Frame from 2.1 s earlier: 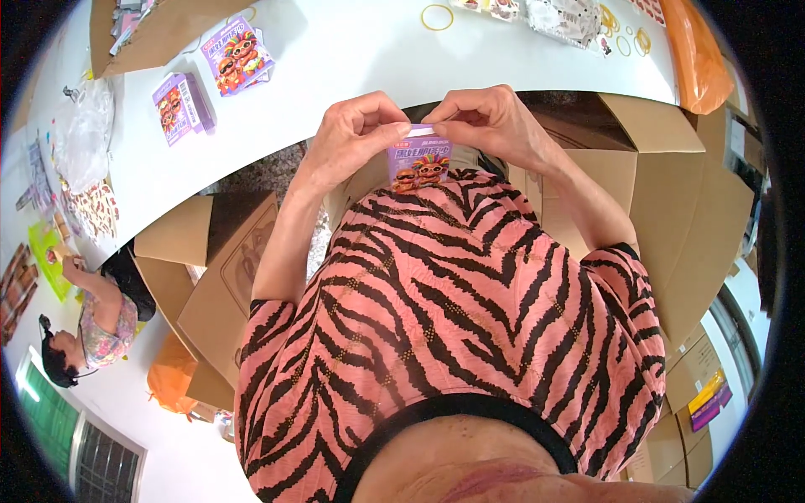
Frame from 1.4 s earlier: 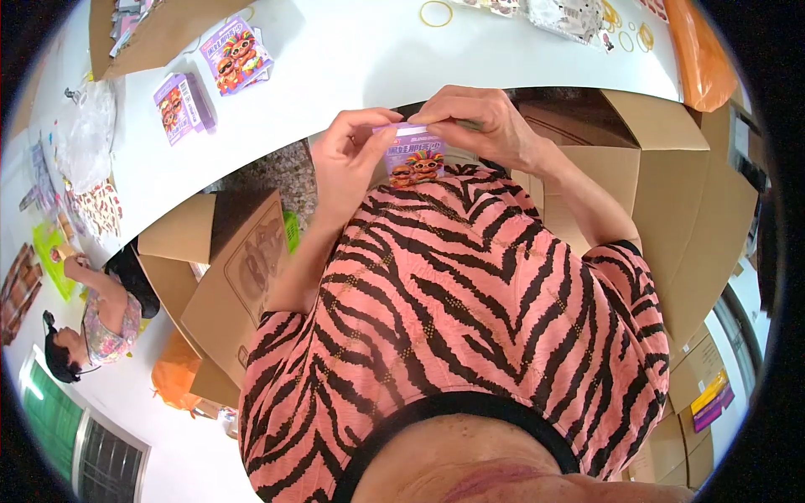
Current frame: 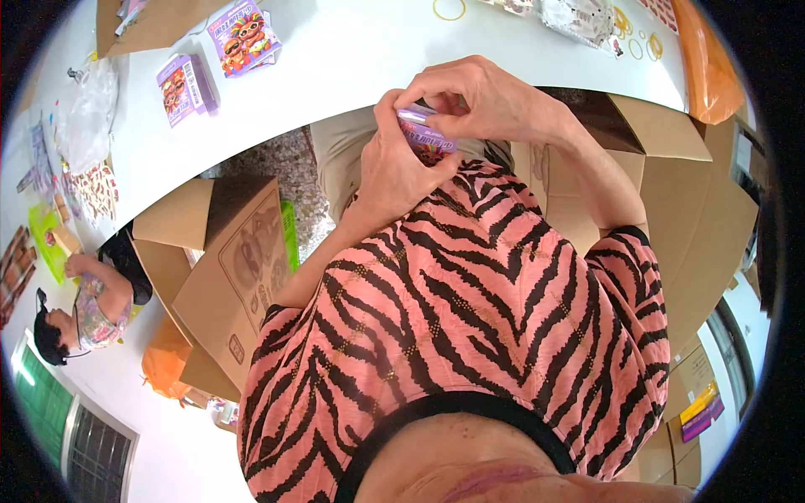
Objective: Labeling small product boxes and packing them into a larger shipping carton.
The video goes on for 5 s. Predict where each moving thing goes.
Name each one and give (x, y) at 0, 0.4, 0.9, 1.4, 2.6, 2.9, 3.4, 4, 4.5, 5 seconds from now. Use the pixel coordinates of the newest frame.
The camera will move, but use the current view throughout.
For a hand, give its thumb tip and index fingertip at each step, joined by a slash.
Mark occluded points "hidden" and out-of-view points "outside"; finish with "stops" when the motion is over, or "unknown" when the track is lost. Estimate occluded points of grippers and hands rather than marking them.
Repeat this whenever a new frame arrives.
small purple product box: (426, 135) (422, 133) (413, 144) (411, 143) (240, 35) (227, 66) (248, 41) hidden (608, 180) (551, 146)
stack of purple product boxes: (244, 39) (244, 39) (244, 39) (244, 39) (247, 40) (223, 69) (245, 43) hidden (610, 176) (553, 144)
left hand: (455, 154)/(396, 93) (449, 153)/(390, 94) (398, 141)/(385, 108) (394, 143)/(389, 121) (229, 28)/(234, 24) (208, 67)/(218, 50) (213, 39)/(229, 11) unknown
right hand: (431, 124)/(400, 108) (427, 117)/(402, 105) (434, 138)/(412, 104) (429, 131)/(417, 114) (258, 20)/(274, 2) (215, 66)/(226, 37) (239, 48)/outside unknown

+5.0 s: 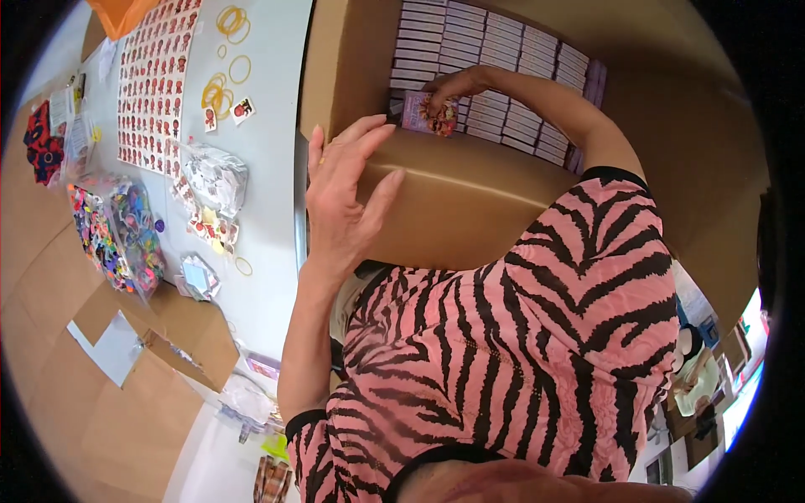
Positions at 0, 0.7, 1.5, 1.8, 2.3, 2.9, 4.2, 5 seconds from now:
small purple product box: (429, 114) (411, 108) hidden hidden hidden hidden hidden hidden
stack of purple product boxes: (428, 111) (411, 96) (407, 103) stops
left hand: (394, 172)/(385, 131) (395, 170)/(390, 137) (398, 171)/(393, 146) (400, 168)/(394, 147) (403, 168)/(397, 150) (404, 173)/(397, 155) stops
right hand: (429, 118)/(420, 115) (418, 120)/(412, 76) (404, 121)/(386, 89) (418, 104)/(416, 70) (410, 115)/(416, 85) (410, 86)/(414, 101) (408, 94)/(418, 104) (417, 76)/(429, 89)

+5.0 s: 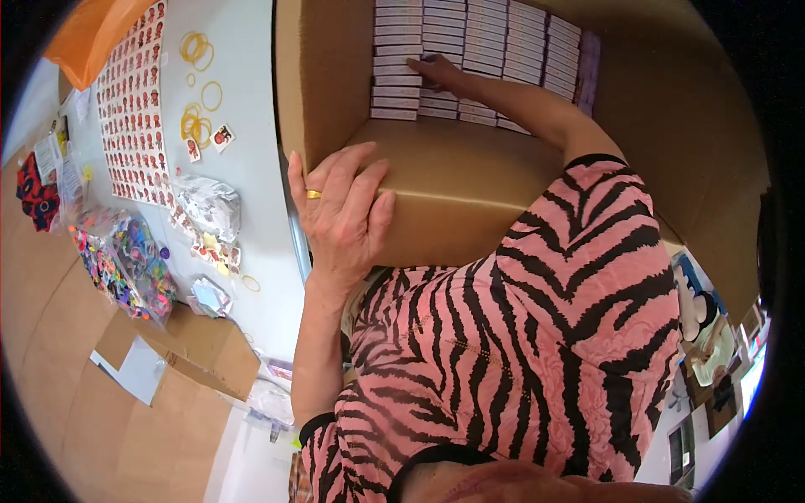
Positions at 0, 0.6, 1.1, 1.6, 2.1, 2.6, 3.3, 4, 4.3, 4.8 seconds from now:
right hand: (402, 66)/(417, 77) (401, 118)/(374, 100) (400, 113)/(371, 97) (407, 121)/(379, 113) (411, 112)/(381, 100) (407, 83)/(403, 80) (395, 96)/(395, 105) (409, 115)/(385, 83) (411, 114)/(369, 90) (407, 113)/(367, 98)

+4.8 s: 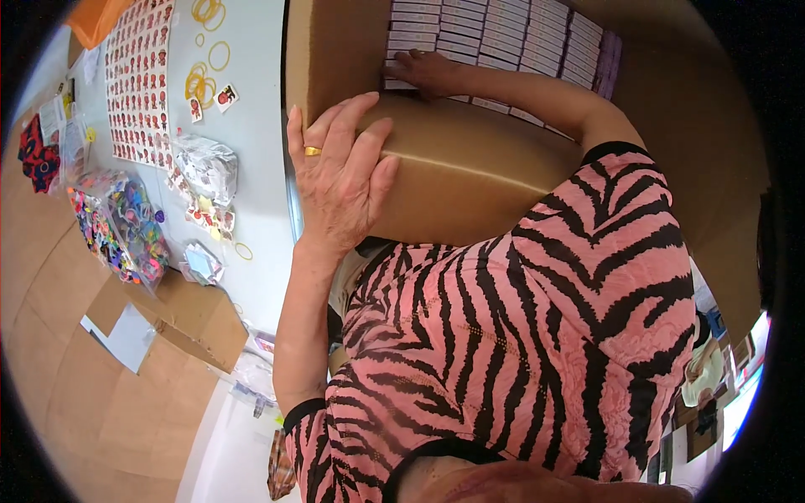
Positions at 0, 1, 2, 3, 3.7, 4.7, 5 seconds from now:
stack of purple product boxes: (406, 73) (490, 83) (490, 77) stops
right hand: (421, 92)/(381, 73) (490, 98)/(460, 78) (424, 90)/(391, 76) (418, 88)/(397, 78) (419, 69)/(412, 66) (501, 98)/(479, 63) (495, 97)/(480, 60)

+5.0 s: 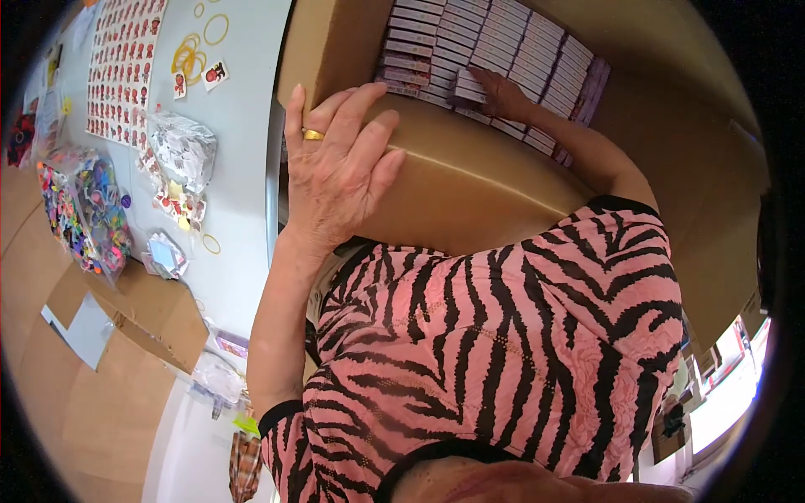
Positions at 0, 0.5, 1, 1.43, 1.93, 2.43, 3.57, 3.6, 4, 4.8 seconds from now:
stack of purple product boxes: (473, 87) (476, 49) (441, 45) (478, 24) (456, 33) (422, 68) (416, 60) (416, 59) (417, 61) (411, 45)
left hand: (394, 147)/(384, 120) (436, 103)/(449, 33) (395, 61)/(412, 26) (428, 34)/outside (416, 37)/(422, 10) (384, 73)/(405, 53) (396, 63)/(411, 46) (398, 61)/(412, 46) (408, 54)/(413, 42) outside
right hand: (476, 106)/(466, 69) (471, 66)/(465, 24) (435, 80)/(433, 29) (417, 95)/(391, 86) (393, 83)/(380, 71) (404, 85)/(396, 80) (407, 59)/(390, 71) (409, 60)/(392, 71) (437, 63)/(428, 28) (457, 112)/(447, 73)

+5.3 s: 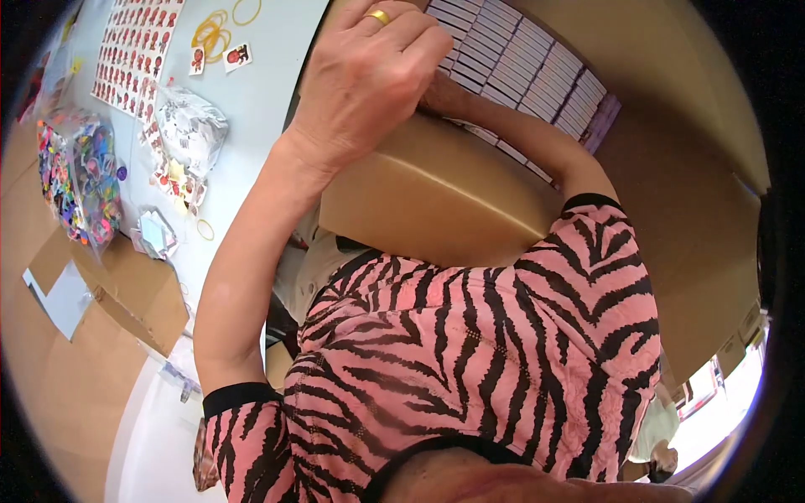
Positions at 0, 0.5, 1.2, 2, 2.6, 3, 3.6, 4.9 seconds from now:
left hand: (441, 29)/(445, 29) (434, 35)/(435, 38) (435, 70)/(450, 66) (421, 69)/(421, 69) (417, 69)/(418, 66) stops
right hand: (402, 100)/(386, 91) (417, 89)/(415, 80) (419, 93)/(409, 80) (420, 103)/(413, 92) (431, 106)/(434, 104) (415, 97)/(408, 90) (403, 82)/(387, 66) (405, 85)/(409, 75)

